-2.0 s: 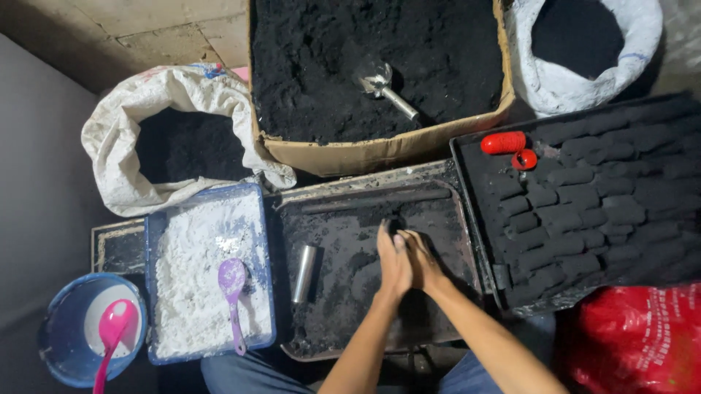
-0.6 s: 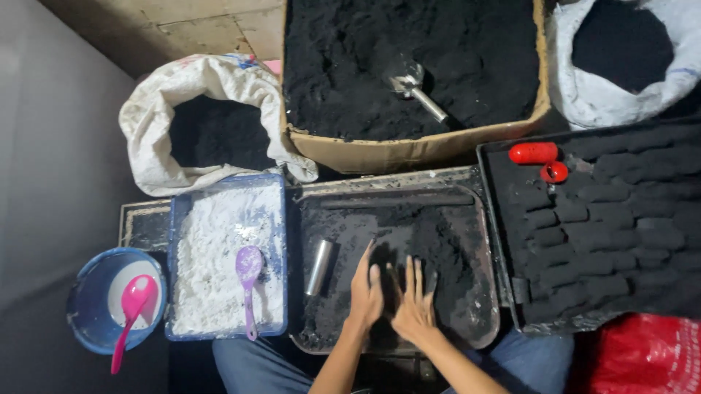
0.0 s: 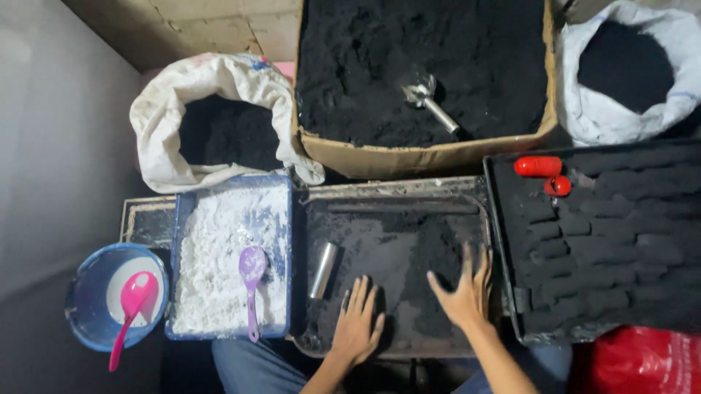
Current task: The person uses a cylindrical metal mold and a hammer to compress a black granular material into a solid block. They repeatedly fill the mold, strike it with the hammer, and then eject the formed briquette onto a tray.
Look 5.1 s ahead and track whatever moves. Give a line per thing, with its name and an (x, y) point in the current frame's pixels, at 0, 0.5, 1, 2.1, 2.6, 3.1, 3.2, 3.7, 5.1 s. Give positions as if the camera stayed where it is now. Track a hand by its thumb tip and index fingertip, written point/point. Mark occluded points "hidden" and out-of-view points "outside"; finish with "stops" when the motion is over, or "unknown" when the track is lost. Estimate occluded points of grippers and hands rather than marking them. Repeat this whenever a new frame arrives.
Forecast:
cylindrical metal mold: (323, 270) (323, 270) (323, 270) (323, 270) (323, 270) (331, 268) (332, 268) (387, 272) (392, 265)
left hand: (385, 314)/(376, 285) (438, 262)/(429, 240) (436, 250)/(436, 232) (450, 237)/(447, 229) (380, 267)/(376, 250) (338, 280)/(321, 257) (339, 283)/(324, 256) (402, 271)/(396, 263) (409, 272)/(404, 256)
right hand: (433, 275)/(468, 242) (456, 258)/(455, 239) (453, 250)/(449, 240) (463, 244)/(462, 245) (470, 249)/(456, 251) (448, 247)/(452, 239) (451, 245)/(453, 239) (459, 234)/(472, 233) (462, 227)/(466, 231)

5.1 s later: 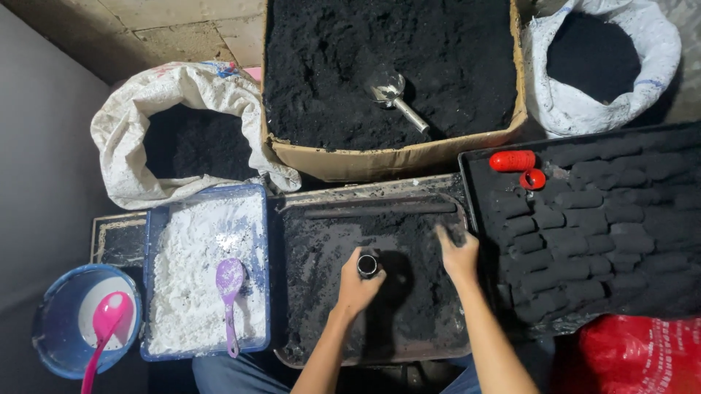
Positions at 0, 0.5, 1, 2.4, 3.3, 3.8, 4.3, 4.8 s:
left hand: (384, 274)/(379, 258) (396, 258)/(385, 265) (394, 256)/(383, 268) (391, 255)/(382, 267) (387, 266)/(377, 265) (387, 274)/(375, 255) (371, 283)/(371, 260) (371, 284)/(372, 263)
right hand: (436, 224)/(441, 228) (434, 233)/(446, 234) (420, 247)/(438, 234) (444, 219)/(440, 243) (390, 228)/(389, 256) (366, 246)/(372, 259) (364, 246)/(358, 266) (400, 265)/(405, 242)

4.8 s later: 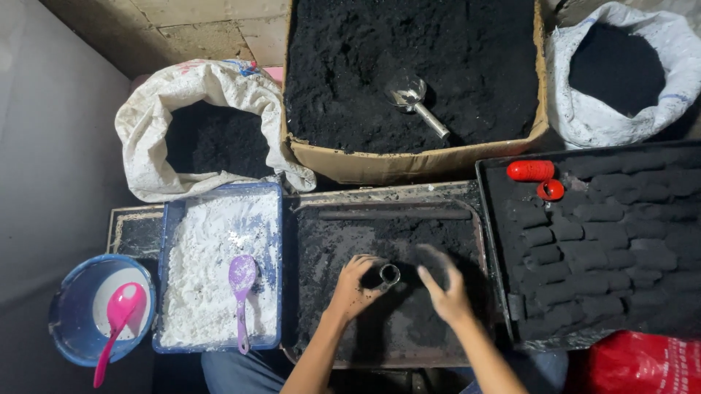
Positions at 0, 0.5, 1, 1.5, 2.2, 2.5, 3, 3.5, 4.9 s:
left hand: (385, 288)/(386, 267) (393, 286)/(386, 265) (386, 286)/(379, 271) (389, 282)/(378, 275) (388, 281)/(375, 280) (392, 284)/(375, 276) (386, 284)/(377, 275) (392, 281)/(384, 273) (394, 283)/(392, 261)
right hand: (415, 270)/(421, 248) (427, 285)/(428, 263) (412, 233)/(408, 249) (387, 257)/(386, 250) (415, 288)/(419, 282) (422, 249)/(418, 266) (395, 248)/(399, 258) (411, 274)/(410, 257) (398, 218)/(402, 208)

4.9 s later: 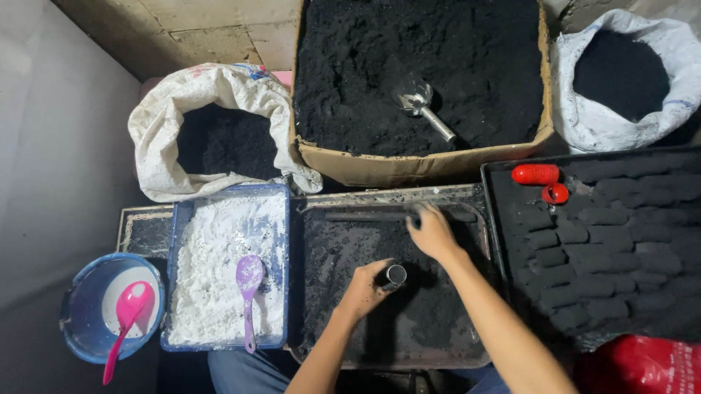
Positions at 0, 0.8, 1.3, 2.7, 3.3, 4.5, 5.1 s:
long dark tamping rod: (400, 216) (401, 224) (419, 226) (491, 319) (504, 281) (446, 273) (421, 272)
left hand: (400, 285)/(398, 263) (401, 284)/(400, 265) (402, 286)/(401, 267) (401, 286)/(400, 266) (402, 287)/(402, 273) (404, 288)/(402, 267) (401, 281)/(395, 279)
right hand: (404, 221)/(409, 210) (390, 235)/(391, 219) (402, 236)/(408, 213) (472, 284)/(460, 240) (487, 259)/(467, 267) (402, 255)/(410, 290) (389, 263)/(401, 285)

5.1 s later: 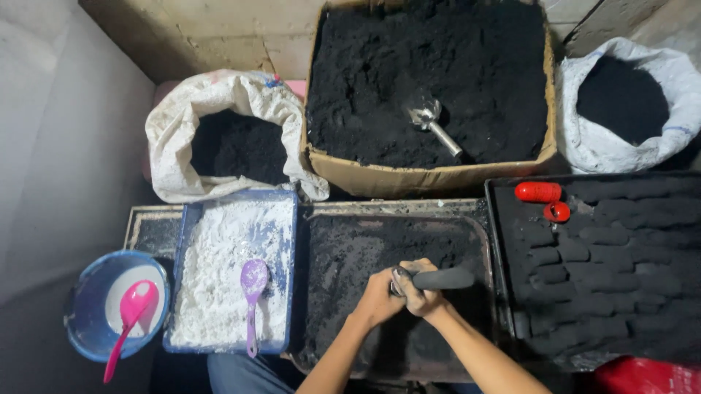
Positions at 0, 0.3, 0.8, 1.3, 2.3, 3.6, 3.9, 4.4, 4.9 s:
long dark tamping rod: (427, 280) (428, 283) (416, 289) (431, 279) (433, 280) (436, 302) (437, 295) (512, 293) (481, 294)
left hand: (404, 289)/(399, 287) (420, 283)/(415, 285) (418, 282)/(423, 288) (417, 298)/(412, 282) (406, 290)/(395, 285) (417, 296)/(395, 287) (410, 290)/(395, 286) (416, 284)/(396, 285) (415, 286)/(396, 285)
right hand: (395, 270)/(405, 292) (395, 273)/(405, 292) (381, 279)/(396, 296) (408, 296)/(427, 299) (405, 279)/(418, 295) (410, 298)/(417, 311) (411, 293)/(421, 301) (489, 276)/(494, 279) (458, 277)/(473, 304)

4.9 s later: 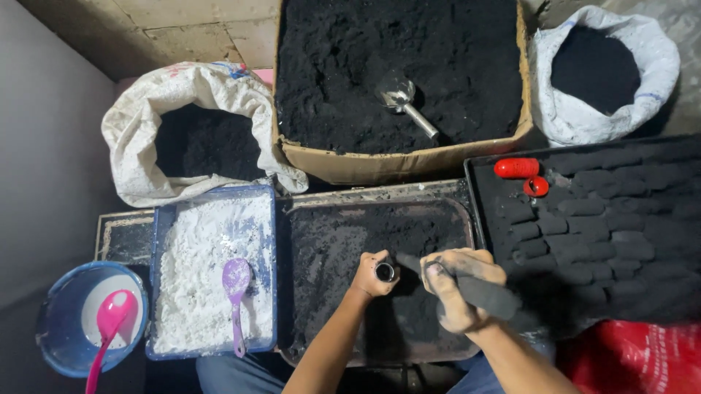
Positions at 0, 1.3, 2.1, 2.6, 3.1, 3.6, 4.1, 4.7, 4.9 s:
long dark tamping rod: (455, 282) (468, 309) (409, 284) (433, 282) (414, 278) (404, 273) (422, 278) (428, 285) (427, 279)
left hand: (398, 273)/(379, 274) (397, 275)/(385, 273) (395, 269)/(377, 270) (397, 275)/(381, 273) (399, 278)/(383, 273) (391, 277)/(398, 262) (394, 275)/(379, 271) stops
right hand: (430, 266)/(448, 292) (446, 291)/(464, 317) (381, 284)/(384, 292) (409, 270)/(422, 292) (390, 269)/(402, 259) (380, 264)/(396, 286) (396, 274)/(403, 286) (404, 270)/(408, 289) (405, 265)/(418, 285)

